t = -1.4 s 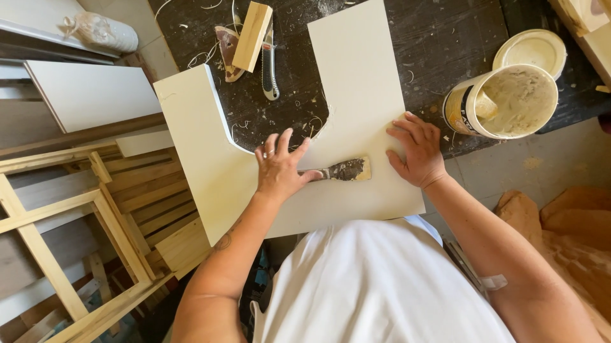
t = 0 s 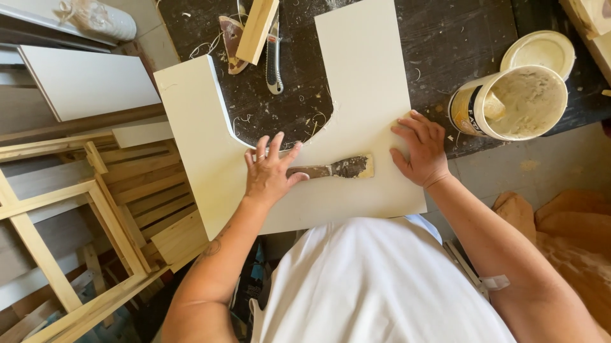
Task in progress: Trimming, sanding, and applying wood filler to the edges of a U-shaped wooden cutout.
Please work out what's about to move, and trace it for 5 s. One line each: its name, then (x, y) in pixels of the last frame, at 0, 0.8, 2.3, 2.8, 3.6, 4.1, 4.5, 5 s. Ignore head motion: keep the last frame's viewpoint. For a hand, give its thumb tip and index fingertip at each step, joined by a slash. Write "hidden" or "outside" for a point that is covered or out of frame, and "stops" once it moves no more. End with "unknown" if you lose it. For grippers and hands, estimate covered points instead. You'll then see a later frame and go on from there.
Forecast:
left hand: (308, 177)/(298, 148) (321, 177)/(310, 145) (319, 177)/(291, 151) (327, 177)/(301, 148) (324, 170)/(299, 141) (338, 162)/(319, 133) (341, 159)/(322, 128) (345, 152)/(327, 123)

